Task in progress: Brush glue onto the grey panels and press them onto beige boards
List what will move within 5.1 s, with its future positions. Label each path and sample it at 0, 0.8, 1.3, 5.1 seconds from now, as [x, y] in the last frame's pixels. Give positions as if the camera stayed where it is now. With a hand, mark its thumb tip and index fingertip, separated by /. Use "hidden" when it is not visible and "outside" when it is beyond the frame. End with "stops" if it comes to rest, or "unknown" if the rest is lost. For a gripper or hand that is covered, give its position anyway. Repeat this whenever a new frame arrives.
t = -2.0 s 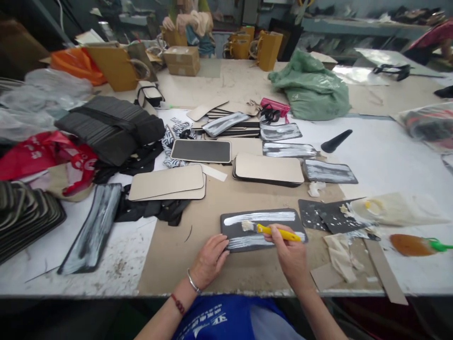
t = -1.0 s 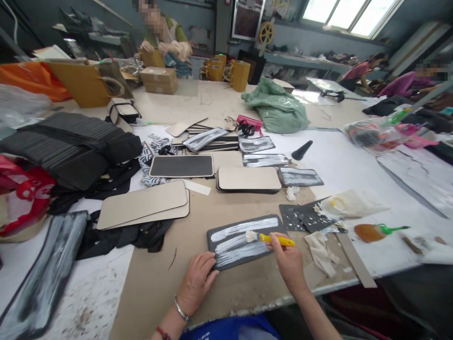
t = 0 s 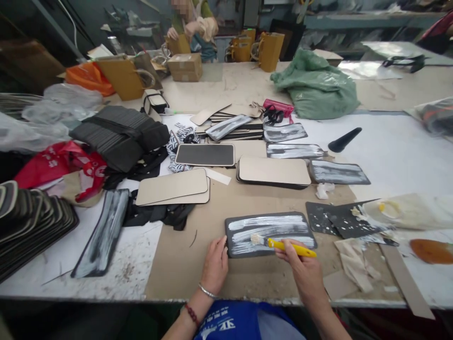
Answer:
yellow-handled glue brush: [282, 246] [283, 246] hidden [311, 231]
grey rounded rectangular panel: [270, 234] [272, 234] [271, 233] [160, 163]
left hand: [223, 249]/[228, 237] [220, 234]/[231, 221] [228, 226]/[232, 224] [178, 218]/[178, 217]

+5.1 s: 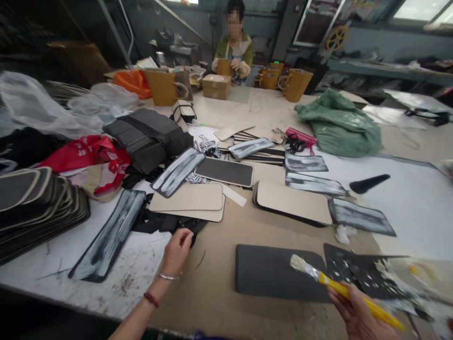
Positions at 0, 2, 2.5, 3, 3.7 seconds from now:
yellow-handled glue brush: [341, 290] [426, 298] outside [295, 282] [354, 288]
right hand: [349, 295]/[344, 294] [433, 300]/[421, 294] outside [300, 279]/[295, 275] [361, 283]/[354, 283]

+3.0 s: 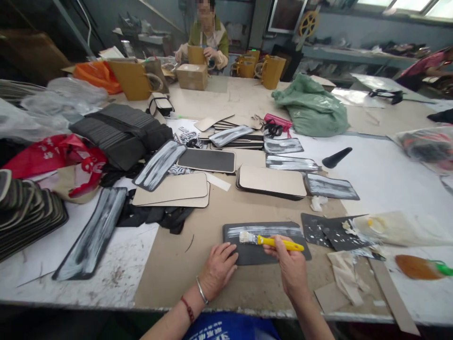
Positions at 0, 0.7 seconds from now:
yellow-handled glue brush: [271, 242] [320, 240]
right hand: [274, 238]/[272, 238] [324, 234]/[321, 237]

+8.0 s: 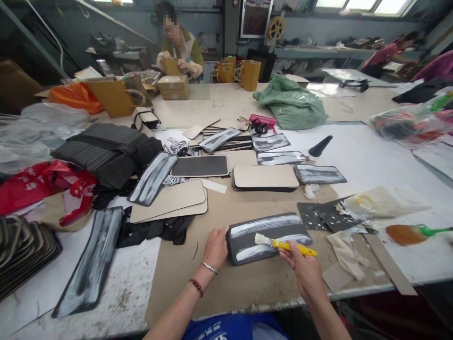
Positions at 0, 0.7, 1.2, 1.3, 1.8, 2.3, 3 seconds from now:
yellow-handled glue brush: [285, 246] [286, 247] [266, 252] [258, 252] [324, 239] [298, 249] [259, 254]
grey rounded rectangular panel: [268, 236] [270, 237] [266, 238] [267, 237] [265, 243] [263, 247] [264, 247]
left hand: [221, 239]/[228, 229] [232, 234]/[229, 230] [232, 239]/[228, 237] [232, 240]/[229, 240] [229, 245]/[226, 246] [230, 249]/[227, 246] [229, 251]/[227, 248]
right hand: [288, 242]/[287, 243] [290, 243]/[287, 244] [270, 247]/[267, 247] [263, 247]/[261, 248] [322, 241]/[319, 236] [296, 252]/[291, 243] [261, 259]/[253, 249]

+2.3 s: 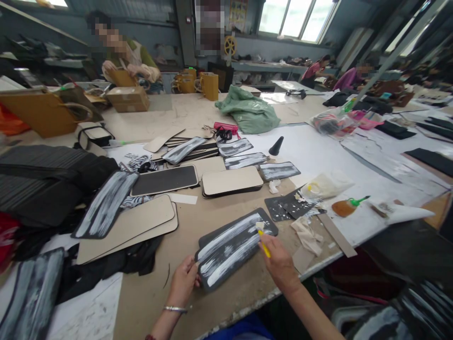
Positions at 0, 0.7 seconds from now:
yellow-handled glue brush: [263, 243] [228, 258]
right hand: [261, 246]/[257, 238] [230, 262]/[222, 254]

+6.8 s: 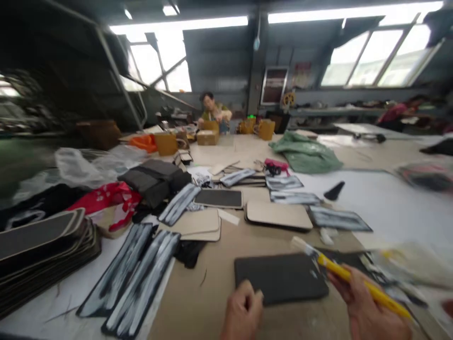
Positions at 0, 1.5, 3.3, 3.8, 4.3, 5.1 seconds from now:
yellow-handled glue brush: [343, 273] [294, 267] [419, 262] [401, 261] [377, 268] [329, 283]
left hand: [256, 293]/[249, 314] [249, 301]/[253, 286] unknown
right hand: [357, 282]/[350, 278] [299, 262]/[298, 265] [419, 260]/[416, 262] [400, 265]/[396, 263] unknown

